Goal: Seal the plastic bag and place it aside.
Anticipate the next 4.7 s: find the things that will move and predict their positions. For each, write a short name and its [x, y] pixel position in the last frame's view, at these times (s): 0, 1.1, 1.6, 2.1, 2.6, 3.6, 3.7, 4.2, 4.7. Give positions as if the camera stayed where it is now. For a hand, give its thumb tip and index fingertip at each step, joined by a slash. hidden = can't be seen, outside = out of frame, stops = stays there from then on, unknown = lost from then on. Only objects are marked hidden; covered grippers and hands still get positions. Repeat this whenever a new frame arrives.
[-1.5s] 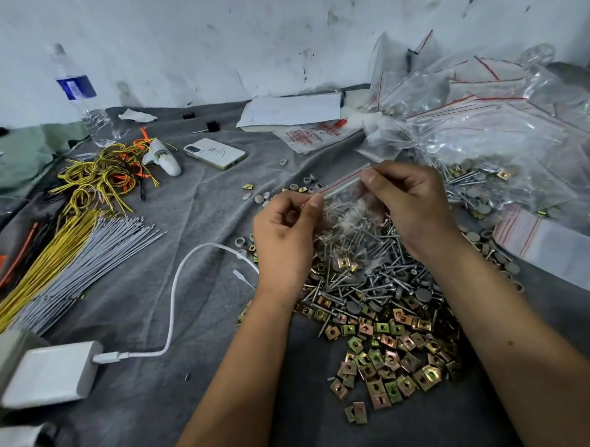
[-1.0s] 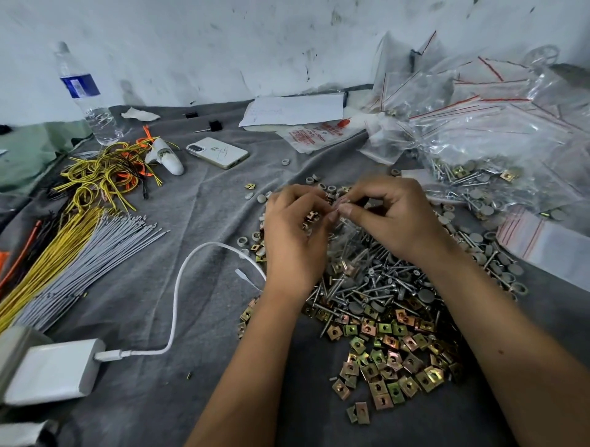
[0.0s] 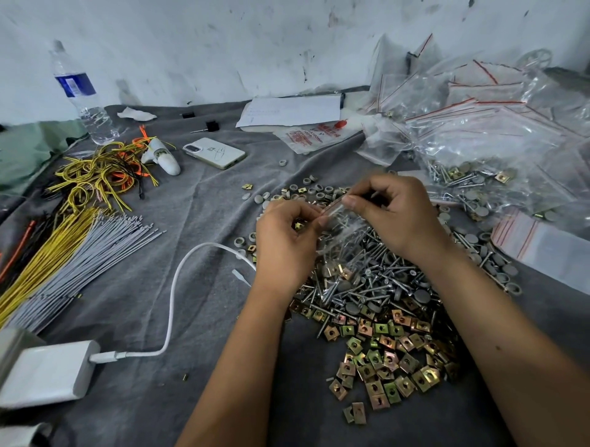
clear zip bag of hardware: [345, 240] [347, 240] [348, 245] [346, 232] [451, 135] [493, 140] [466, 141] stops
left hand: [326, 216]/[324, 220] [324, 217]/[325, 218] [330, 219]/[330, 219] [327, 206]/[326, 214] [453, 101]/[434, 98] [510, 176]/[516, 148] [515, 178]/[519, 156] [499, 183]/[506, 179] [578, 266]/[558, 227]
right hand: [342, 201]/[345, 198] [347, 198]/[349, 195] [337, 210]/[335, 206] [365, 177]/[362, 174] [504, 84]/[503, 82] [542, 253]/[567, 244] [537, 254]/[557, 239] [566, 258]/[553, 256] outside

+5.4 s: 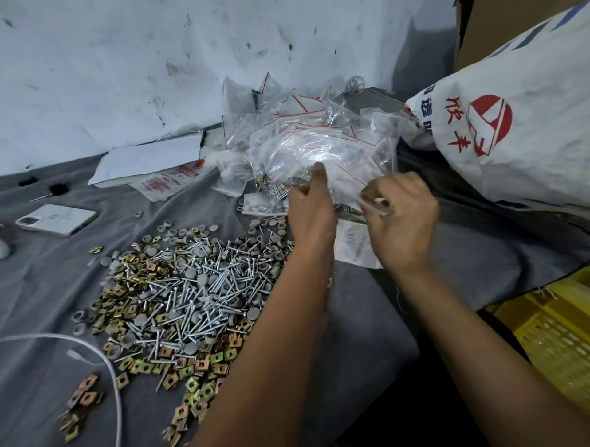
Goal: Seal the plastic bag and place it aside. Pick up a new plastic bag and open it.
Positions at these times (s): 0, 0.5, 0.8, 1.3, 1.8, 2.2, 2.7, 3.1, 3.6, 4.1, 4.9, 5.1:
clear zip bag with red stripe: [371, 203] [410, 197] [439, 159] [271, 202] [128, 237] [152, 243] [150, 235] [146, 243] [155, 253] [151, 250] [168, 239] [174, 237]
left hand: [321, 174]/[324, 189] [308, 220]/[312, 216] [317, 230]/[317, 207] [250, 187]/[232, 180] [109, 246]/[59, 244] [160, 253]/[168, 259] [167, 248]/[176, 259] [169, 254]/[169, 261] [157, 247]/[158, 270] [163, 251]/[167, 261] [160, 251]/[153, 272] [144, 261]/[139, 276]
right hand: [363, 196]/[368, 200] [436, 185]/[431, 197] [465, 139]/[456, 140] [295, 167]/[277, 174] [155, 244]/[165, 247] [173, 270]/[185, 269] [174, 279]/[192, 270] [150, 277]/[175, 262] [156, 262]/[165, 275] [146, 262]/[159, 269] [186, 231]/[194, 254] [201, 231]/[207, 242]

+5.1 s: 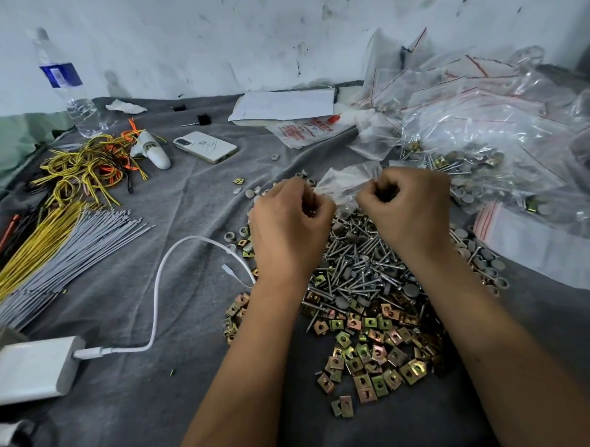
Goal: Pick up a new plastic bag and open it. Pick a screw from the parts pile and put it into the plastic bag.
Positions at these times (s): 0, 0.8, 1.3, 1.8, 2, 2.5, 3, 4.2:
clear zip bag with red stripe: [345, 184] [342, 176] [328, 190] [334, 181] [326, 176] [322, 183] [244, 157] [320, 198]
left hand: [311, 201]/[306, 214] [292, 190]/[292, 189] [269, 180]/[269, 186] [274, 175]/[275, 182] [260, 176]/[263, 185] [310, 198]/[310, 202] [272, 186]/[273, 181] [318, 202]/[321, 205]
right hand: [370, 185]/[373, 199] [376, 182]/[379, 168] [353, 209]/[351, 195] [357, 198]/[348, 190] [359, 192]/[362, 192] [344, 199]/[352, 189] [345, 230]/[361, 229] [326, 223]/[331, 211]

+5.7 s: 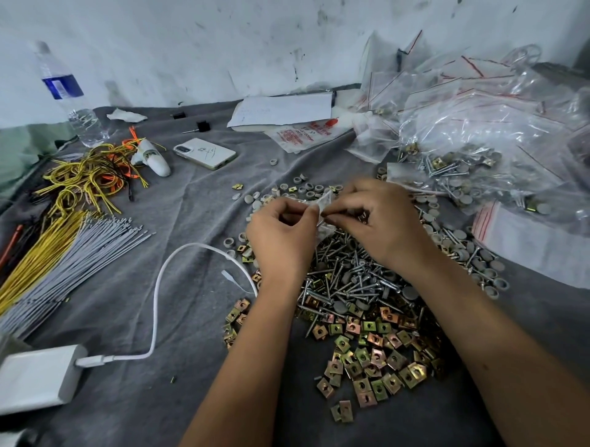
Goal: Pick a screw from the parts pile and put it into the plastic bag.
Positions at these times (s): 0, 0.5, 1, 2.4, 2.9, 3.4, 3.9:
clear zip bag with red stripe: [323, 210] [308, 207] [321, 214] [326, 218] [324, 220] [306, 210] [316, 214]
left hand: [314, 204]/[314, 212] [297, 205]/[300, 210] [312, 207]/[313, 213] [315, 209]/[318, 215] [315, 210]/[320, 213] [293, 205]/[299, 208] [300, 205]/[306, 210]
right hand: [325, 217]/[323, 207] [324, 257]/[330, 242] [344, 194]/[345, 205] [348, 195]/[347, 197] [329, 221]/[329, 210] [319, 239]/[325, 230] [339, 208]/[335, 197]

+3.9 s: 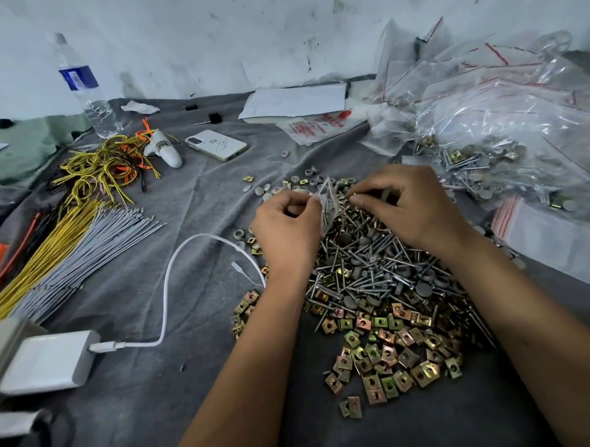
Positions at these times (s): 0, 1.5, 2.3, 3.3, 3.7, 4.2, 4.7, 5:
clear zip bag with red stripe: [327, 207] [330, 210] [347, 225] [341, 238] [351, 246] [352, 255] [356, 245] [340, 236]
left hand: [312, 197]/[317, 203] [275, 186]/[290, 191] [329, 191]/[331, 192] [309, 199]/[306, 179] [340, 208]/[339, 203] [347, 221]/[355, 211] [347, 212]/[357, 201] [326, 197]/[336, 192]
right hand: [352, 201]/[348, 190] [361, 217]/[354, 213] [370, 198]/[365, 192] [372, 213]/[380, 210] [375, 183]/[370, 179] [359, 207]/[347, 199] [375, 180]/[366, 187] [367, 228]/[368, 228]

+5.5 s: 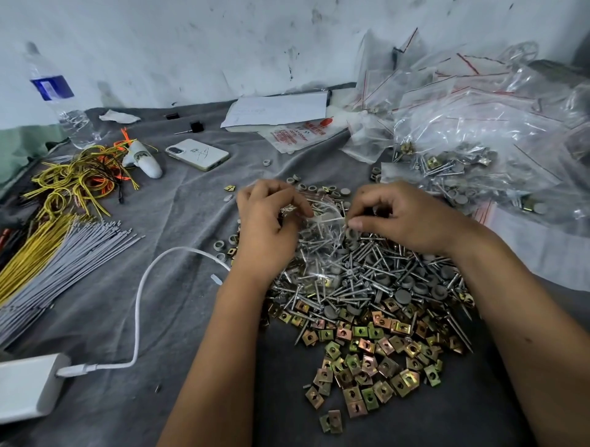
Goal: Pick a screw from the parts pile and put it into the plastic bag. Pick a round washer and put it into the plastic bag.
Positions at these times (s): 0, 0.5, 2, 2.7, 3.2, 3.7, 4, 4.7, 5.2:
clear zip bag with red stripe: [321, 244] [331, 243] [311, 221] [330, 238] [326, 234] [314, 225] [323, 232] [329, 231] [329, 231]
grey round washer: hidden hidden hidden hidden hidden hidden [357, 177] [389, 175] [377, 179]
left hand: [291, 221]/[309, 215] [325, 219]/[330, 213] [287, 192]/[298, 193] [313, 203]/[322, 209] [305, 200]/[315, 206] [289, 184]/[298, 180] [313, 197]/[320, 194] [218, 184]/[248, 185] [228, 179]/[256, 183]
right hand: [348, 224]/[346, 227] [341, 206]/[339, 204] [329, 240]/[329, 235] [337, 217]/[327, 201] [346, 201]/[351, 209] [345, 224]/[354, 227] [358, 173]/[357, 182] [371, 173]/[373, 180] [356, 185]/[359, 190]

